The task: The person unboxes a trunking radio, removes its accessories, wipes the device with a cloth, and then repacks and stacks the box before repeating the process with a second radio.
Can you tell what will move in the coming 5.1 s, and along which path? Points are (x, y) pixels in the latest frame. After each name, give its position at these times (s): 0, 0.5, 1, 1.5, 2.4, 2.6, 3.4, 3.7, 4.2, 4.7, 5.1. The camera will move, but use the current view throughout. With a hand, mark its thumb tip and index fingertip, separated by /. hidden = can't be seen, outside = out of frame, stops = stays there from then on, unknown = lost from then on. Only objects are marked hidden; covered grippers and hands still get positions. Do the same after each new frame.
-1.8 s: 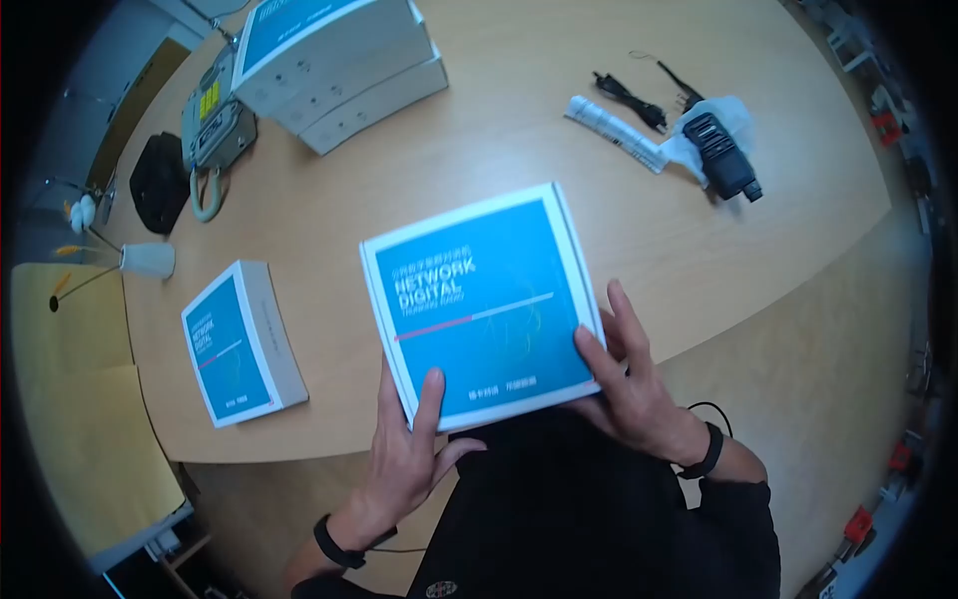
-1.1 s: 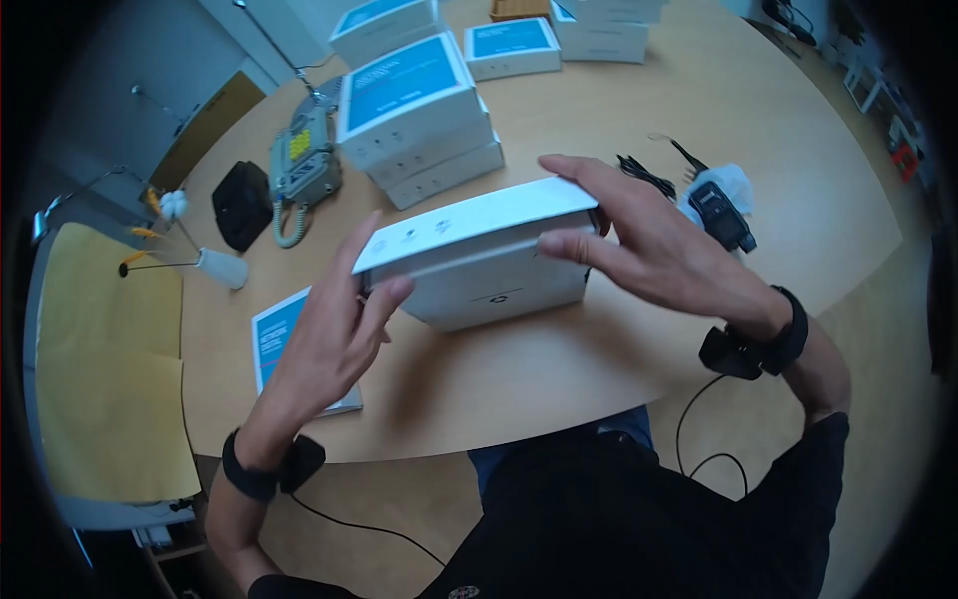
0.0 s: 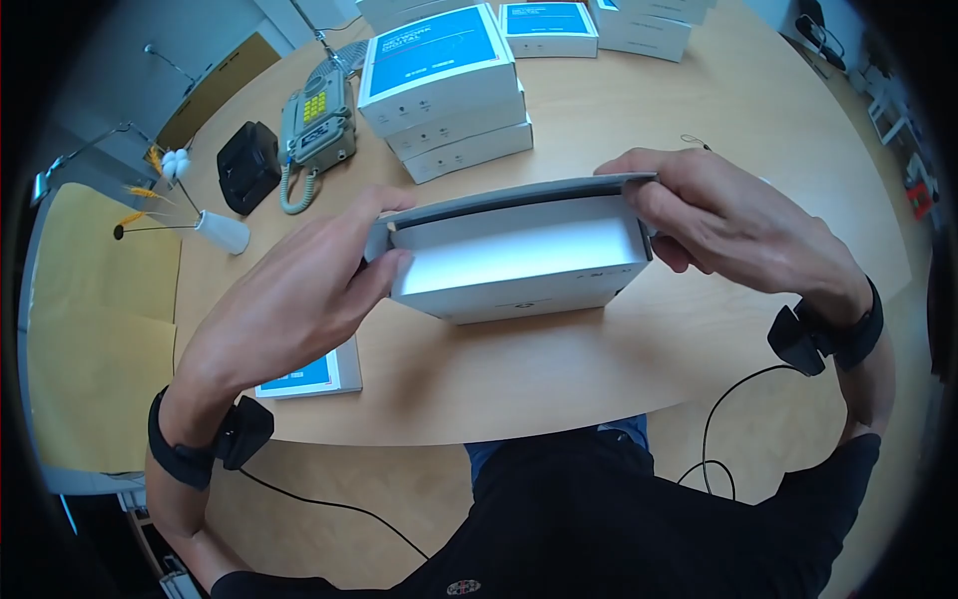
blue and white radio box: (516, 252) (525, 238) (515, 247) (525, 276) (408, 105) stops
blue and white radio box: (311, 368) (311, 368) (311, 368) (311, 368) (311, 368) (280, 330) (565, 297) (550, 308) (554, 284) (572, 281) (569, 325)
left hand: (405, 263)/(406, 206) (434, 310)/(412, 211) (439, 313)/(424, 206) (465, 368)/(432, 306) (253, 223)/(235, 207) (304, 326)/(261, 295) (492, 389)/(465, 332) (465, 375)/(465, 349) (537, 422)/(552, 349) (515, 359)/(539, 320) (440, 96)/(481, 38)
right hand: (645, 186)/(628, 218) (651, 151)/(633, 177) (615, 278)/(607, 164) (633, 346)/(628, 262) (548, 172)/(528, 156) (512, 332)/(500, 284) (635, 376)/(656, 320) (637, 374)/(642, 324) (652, 401)/(649, 370) (654, 406)/(673, 359) (613, 413)/(596, 398)

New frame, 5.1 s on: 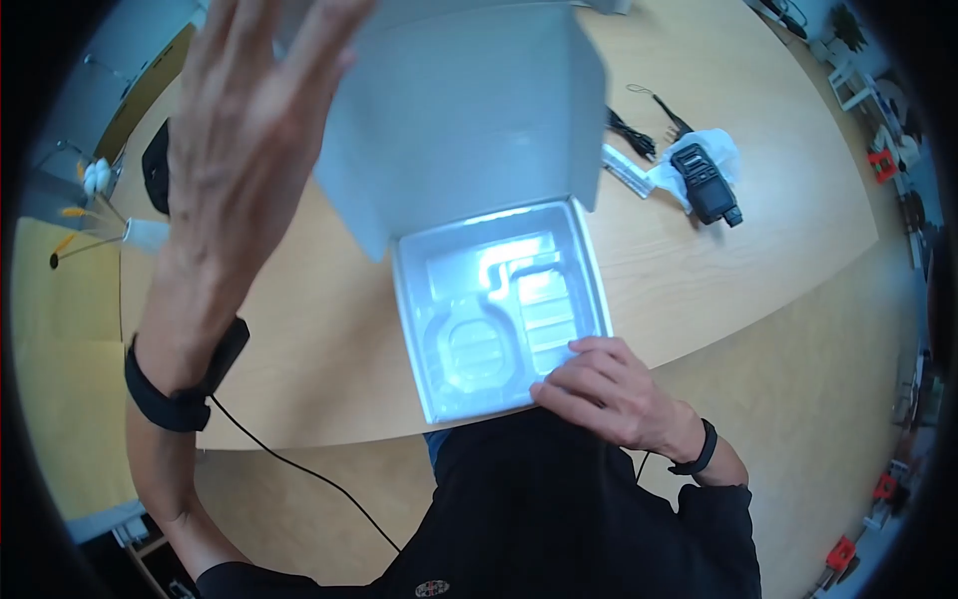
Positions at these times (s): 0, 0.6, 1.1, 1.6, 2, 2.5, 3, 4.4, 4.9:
blue and white radio box: (498, 307) (520, 321) (526, 315) stops
folded paper manual: (626, 171) (601, 132) (651, 43) (691, 16) (666, 174) (614, 205) (511, 252) stops
coiled black USB cable: (632, 135) (608, 113) (662, 38) (711, 18) (691, 63) (639, 164) (558, 189) (507, 249) (500, 254)
black wrist lanyard: (666, 111) (666, 111) (666, 107) (691, 78) (546, 177) (518, 255) (468, 295) stops
black USB power adapter: (681, 132) (681, 132) (681, 132) (681, 132) (681, 132) (681, 132) (681, 132) (678, 125) (633, 111)
left hand: (325, 51)/outside (477, 262)/(509, 247) (577, 192)/(537, 99) (470, 269)/(468, 195) (484, 244)/(487, 222) (463, 306)/(490, 274) (434, 312)/(445, 278) (490, 335)/(506, 268) (481, 307)/(491, 249)
right hand: (566, 395)/(544, 381) (614, 142)/(620, 118) (637, 63)/(659, 63) (680, 43)/(689, 36) (601, 183)/(603, 150) (599, 229)/(597, 173) (533, 223)/(520, 176) (672, 142)/(676, 125) (637, 98)/(632, 80)

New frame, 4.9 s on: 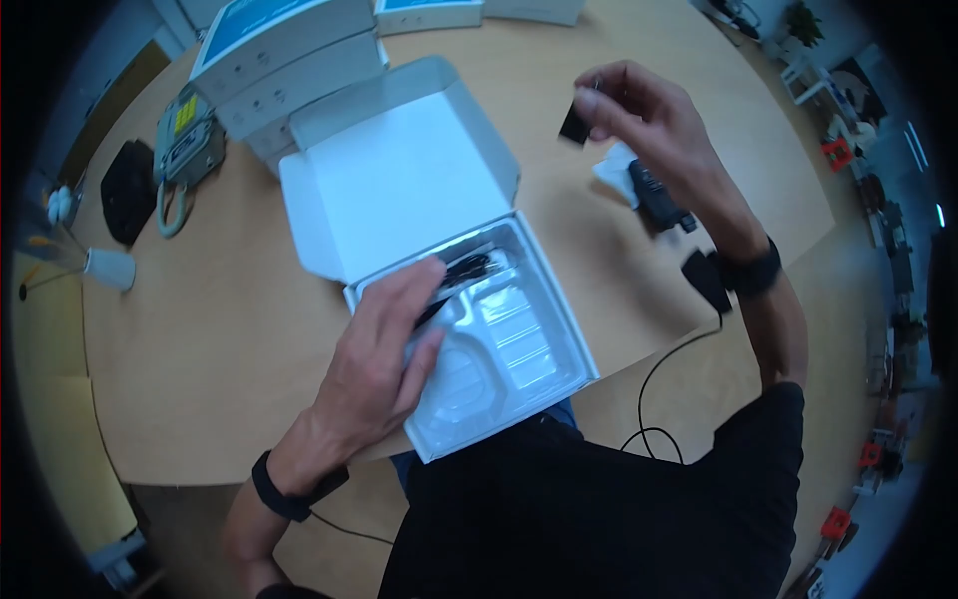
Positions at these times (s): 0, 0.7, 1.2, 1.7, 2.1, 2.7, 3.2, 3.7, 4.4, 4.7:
black USB power adapter: (576, 123) (457, 412) (453, 404) stops
black handheld radio: (659, 198) (666, 191) (682, 145) (594, 145) (586, 142) (547, 169) (530, 169) (583, 153) (596, 137) (551, 156)
thin white plastic sleeve bag: (621, 174) (621, 174) (592, 100) (541, 0) (436, 49) (447, 89) (464, 111) (470, 113) (464, 92) (441, 87)
left hand: (431, 330)/(437, 271) (448, 429)/(460, 385) (369, 336)/(361, 275) (505, 175)/(518, 71) (429, 103)/(431, 94) (470, 138)/(455, 138) (464, 123)/(461, 129) (457, 125)/(449, 120) (437, 97)/(431, 78) (436, 112)/(429, 95)
right hand: (579, 110)/(576, 91) (642, 172)/(670, 113) (673, 119)/(652, 98) (599, 95)/(534, 95) (604, 88)/(534, 94) (506, 228)/(512, 99) (491, 204)/(512, 89) (590, 133)/(565, 87) (666, 105)/(568, 74) (602, 148)/(513, 94)

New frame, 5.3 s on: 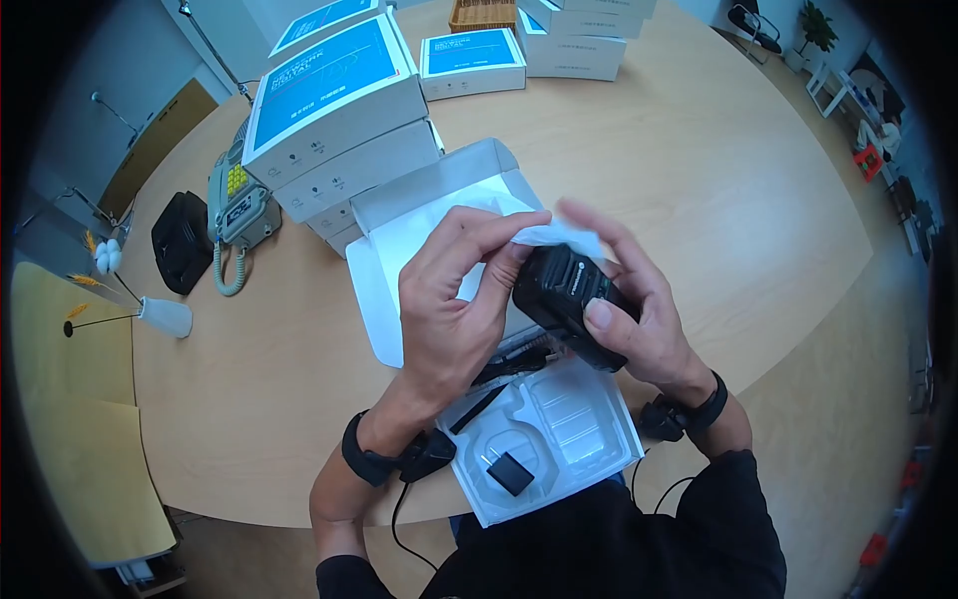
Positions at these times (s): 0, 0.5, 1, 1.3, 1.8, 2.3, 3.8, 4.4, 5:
black handheld radio: (575, 304) (592, 297) (604, 309) (569, 332) (595, 371) (582, 398) (534, 394) (557, 357) (541, 375)
thin white plastic sleeve bag: (546, 237) (547, 191) (486, 233) (465, 311) (427, 317) (553, 443) (525, 481) (537, 433) (482, 464)
left hand: (522, 247)/(537, 219) (520, 255)/(532, 240) (528, 321)/(562, 308) (546, 410)/(574, 390) (547, 340)/(586, 301) (603, 490)/(591, 343) (574, 479)/(536, 302) (596, 418)/(569, 281) (523, 399)/(569, 323)
right hand: (584, 311)/(565, 218) (591, 300)/(589, 231) (584, 321)/(583, 229) (580, 305)/(563, 283) (613, 293)/(576, 302) (568, 388)/(556, 321) (572, 425)/(575, 423) (565, 405)/(593, 394) (582, 434)/(622, 385)

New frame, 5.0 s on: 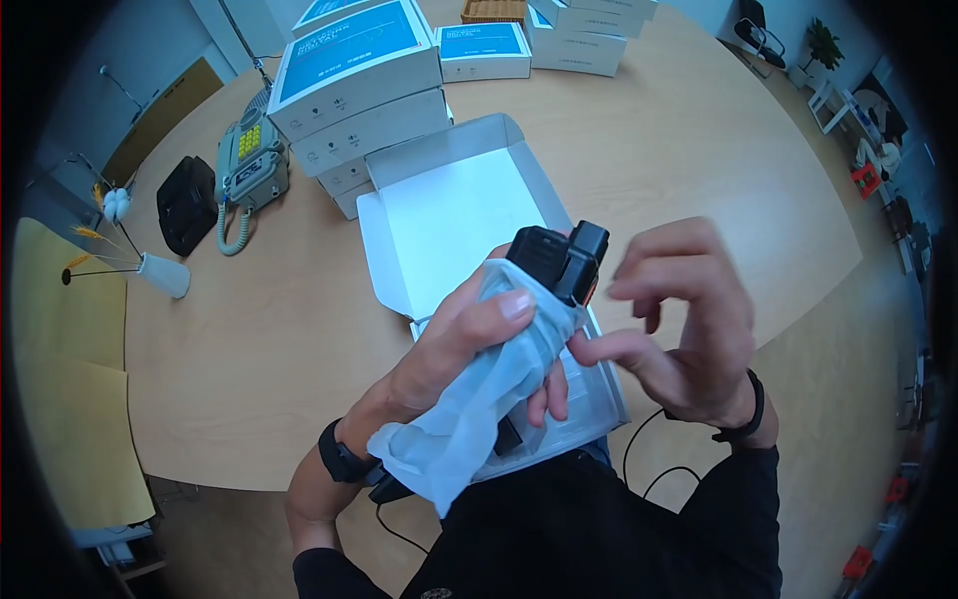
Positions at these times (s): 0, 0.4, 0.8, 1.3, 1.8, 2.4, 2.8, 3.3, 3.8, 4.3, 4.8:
black handheld radio: (539, 292) (540, 293) (549, 293) (557, 318) (560, 320) (530, 314) (523, 279) (545, 297) (505, 300) (514, 333) (544, 321)
thin white plastic sleeve bag: (479, 382) (496, 388) (513, 382) (554, 396) (544, 354) (527, 377) (520, 305) (540, 317) (498, 320) (507, 353) (576, 263)
left hand: (524, 295)/(564, 257) (550, 311)/(559, 233) (562, 352)/(575, 250) (571, 391)/(576, 242) (592, 379)/(574, 258) (559, 361)/(567, 257) (552, 324)/(515, 211) (584, 370)/(576, 290) (510, 375)/(577, 326) (505, 410)/(564, 363) (561, 417)/(589, 333)
right hand: (578, 345)/(615, 288) (563, 336)/(585, 302) (573, 329)/(594, 307) (572, 332)/(598, 309) (587, 375)/(606, 346) (565, 315)/(562, 309) (542, 317)/(568, 257) (530, 296)/(571, 265) (559, 348)/(578, 269) (549, 353)/(581, 305) (754, 209)/(698, 155)

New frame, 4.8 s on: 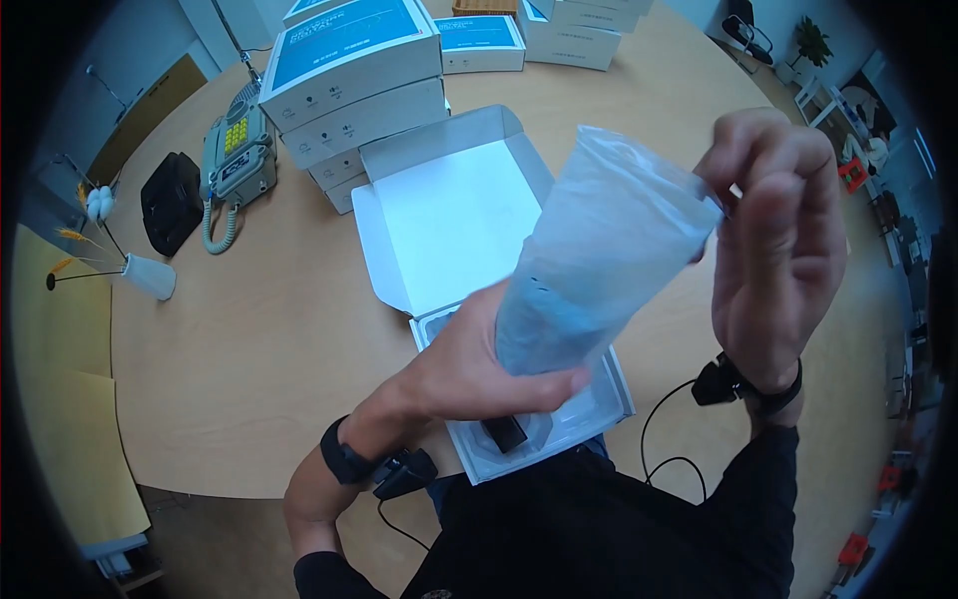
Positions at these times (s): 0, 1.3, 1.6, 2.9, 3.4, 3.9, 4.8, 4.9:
black handheld radio: (557, 314) (544, 315) (552, 322) hidden hidden hidden (663, 244) (663, 244)
thin white plastic sleeve bag: (599, 255) (544, 315) (552, 322) hidden hidden hidden (663, 244) (663, 244)
left hand: (580, 413)/(601, 327) (601, 396)/(551, 241) (612, 384)/(550, 235) unknown
right hand: (786, 206)/(721, 150) (579, 249)/(553, 250) (601, 340)/(575, 262) unknown

